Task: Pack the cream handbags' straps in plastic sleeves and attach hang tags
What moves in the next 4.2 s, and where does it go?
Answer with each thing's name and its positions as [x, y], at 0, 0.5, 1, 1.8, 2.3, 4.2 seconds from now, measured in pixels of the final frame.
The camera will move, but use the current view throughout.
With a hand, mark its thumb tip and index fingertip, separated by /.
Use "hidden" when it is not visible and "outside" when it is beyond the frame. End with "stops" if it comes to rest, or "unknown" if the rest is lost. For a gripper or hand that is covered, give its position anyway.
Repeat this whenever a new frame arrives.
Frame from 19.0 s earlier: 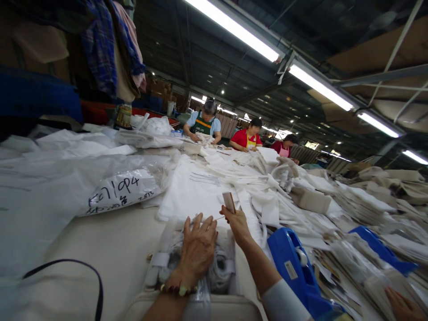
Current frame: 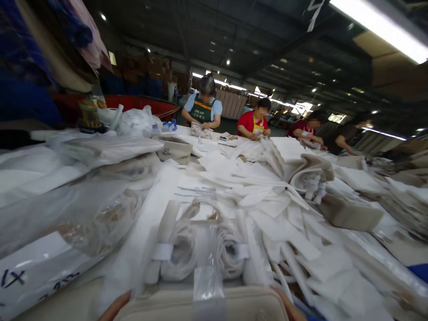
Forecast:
cream handbag with plastic band and coiled straps: hidden [214, 159] [205, 170] stops
cream handbag with wrapped handles and foam sheet: hidden hidden hidden [319, 167] [327, 176] hidden

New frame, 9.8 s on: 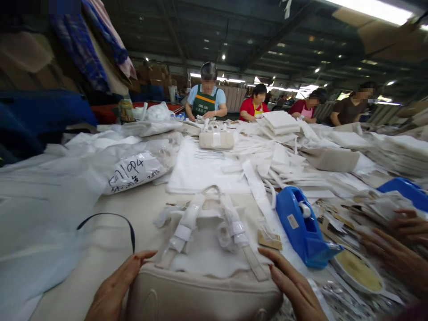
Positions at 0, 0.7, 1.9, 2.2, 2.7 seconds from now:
cream handbag with wrapped handles and foam sheet: [206, 278] [205, 283] [200, 288] [201, 287] [187, 290]
left hand: [137, 257]/[149, 256] [168, 264]/[169, 251] [164, 263]/[165, 265] [159, 264]/[155, 269] [147, 259]/[146, 260]
right hand: [270, 265]/[259, 250] [264, 263]/[252, 251] [264, 260]/[251, 254] [264, 260]/[252, 252] [254, 271]/[241, 263]

